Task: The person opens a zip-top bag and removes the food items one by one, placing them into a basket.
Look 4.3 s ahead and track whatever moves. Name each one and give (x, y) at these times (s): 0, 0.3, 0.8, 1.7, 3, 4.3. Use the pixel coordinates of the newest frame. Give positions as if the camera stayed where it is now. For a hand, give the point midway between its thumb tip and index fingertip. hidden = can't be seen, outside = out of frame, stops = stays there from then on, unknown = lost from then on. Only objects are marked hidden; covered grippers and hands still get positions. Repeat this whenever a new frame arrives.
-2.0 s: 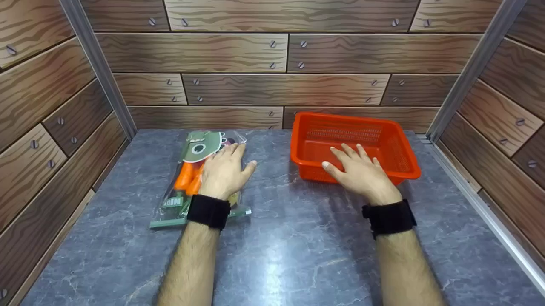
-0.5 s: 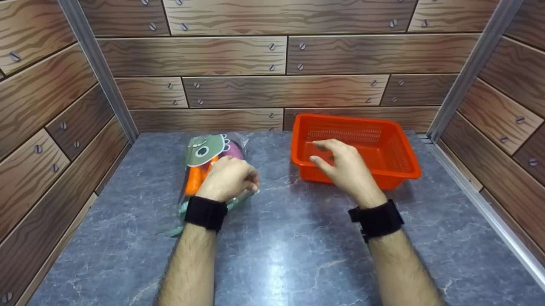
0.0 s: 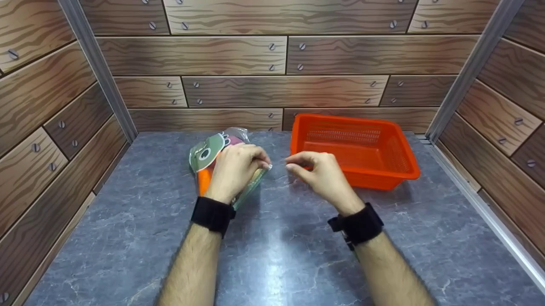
clear zip-top bag with green print: (217, 166) (224, 166) (227, 167) (231, 167) (266, 175) (275, 186)
yellow toy peach: hidden hidden (264, 178) hidden (273, 172) (276, 190)
left hand: (278, 169) (285, 168) (286, 168) (284, 175) (283, 159) (292, 163)
right hand: (293, 168) (285, 174) (286, 173) (301, 164) (304, 155) (299, 161)

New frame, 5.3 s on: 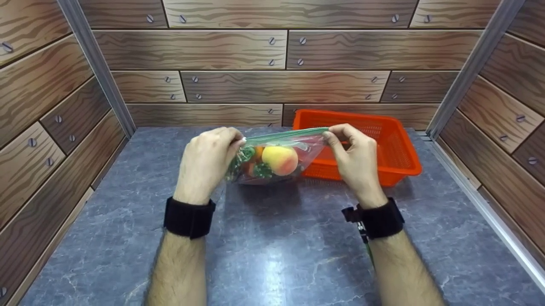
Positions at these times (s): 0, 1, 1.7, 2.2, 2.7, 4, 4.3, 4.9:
clear zip-top bag with green print: (274, 158) (274, 150) (275, 154) (273, 161) (273, 166) (269, 168) (270, 168) (267, 162)
yellow toy peach: (280, 160) (283, 150) (290, 162) (293, 178) (292, 183) (285, 179) (286, 180) (288, 172)
left hand: (252, 146) (237, 131) (255, 135) (259, 139) (263, 145) (270, 152) (270, 151) (260, 140)
right hand: (330, 138) (341, 135) (312, 150) (300, 166) (296, 170) (291, 165) (292, 166) (305, 154)

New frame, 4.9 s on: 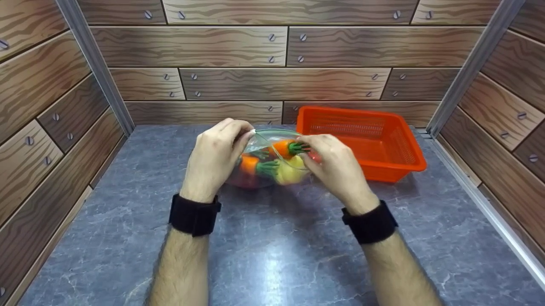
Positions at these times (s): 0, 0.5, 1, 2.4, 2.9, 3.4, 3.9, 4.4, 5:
orange toy carrot: (282, 149) (297, 139) (313, 132) (365, 112) (335, 125) (326, 133) (326, 145) (339, 138) (339, 138)
left hand: (261, 138) (255, 132) (251, 129) (243, 126) (243, 126) stops
right hand: (306, 152) (325, 142) (352, 132) (406, 119) (376, 129) (362, 139) (357, 150) (360, 148) (356, 134)

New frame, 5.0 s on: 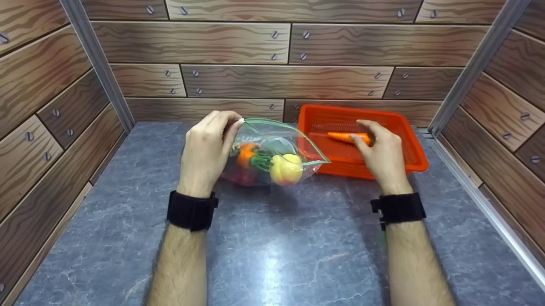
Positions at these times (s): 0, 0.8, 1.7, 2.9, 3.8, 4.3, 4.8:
clear zip-top bag with green print: (269, 154) (271, 155) (269, 156) (263, 180) (258, 189) stops
yellow toy peach: (286, 169) (287, 170) (287, 172) (291, 189) (293, 194) (291, 190) (291, 188)
left hand: (250, 126) (252, 128) (256, 129) (266, 161) (290, 182) (276, 173) (274, 169)
right hand: (358, 133) (333, 135) (305, 151) (293, 182) (294, 193) (293, 192) (298, 195)

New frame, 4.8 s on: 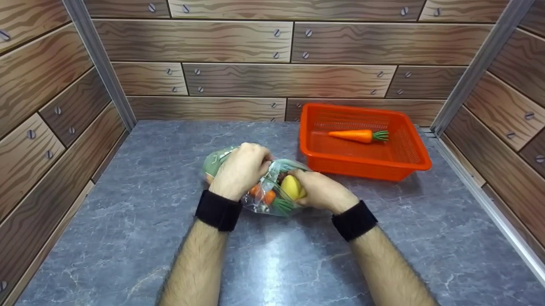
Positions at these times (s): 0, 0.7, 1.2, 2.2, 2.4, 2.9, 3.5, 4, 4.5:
clear zip-top bag with green print: (261, 184) (264, 167) (264, 161) (271, 160) (271, 159) (272, 160) (272, 161) (273, 163) (270, 165)
yellow toy peach: (293, 187) (295, 164) (303, 150) (360, 131) (359, 135) (358, 139) (338, 124) stops
left hand: (277, 168) (266, 145) (259, 138) (257, 138) (256, 138) (257, 138) (258, 139) (263, 141) (262, 143)
right hand: (300, 194) (299, 170) (313, 156) (359, 137) (359, 140) (360, 143) (363, 145) (354, 137) (325, 157)

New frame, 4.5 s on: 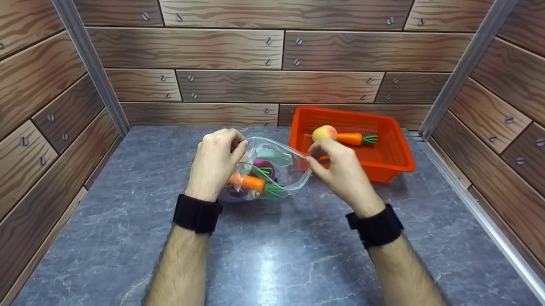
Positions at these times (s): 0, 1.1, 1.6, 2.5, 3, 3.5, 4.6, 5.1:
orange toy carrot: hidden (247, 164) (249, 164) (253, 162) (265, 162) (289, 155) (339, 125) (341, 135)
right hand: (316, 161) (280, 174) (274, 178) (282, 172) (294, 163) (326, 153) (374, 129) (368, 136)

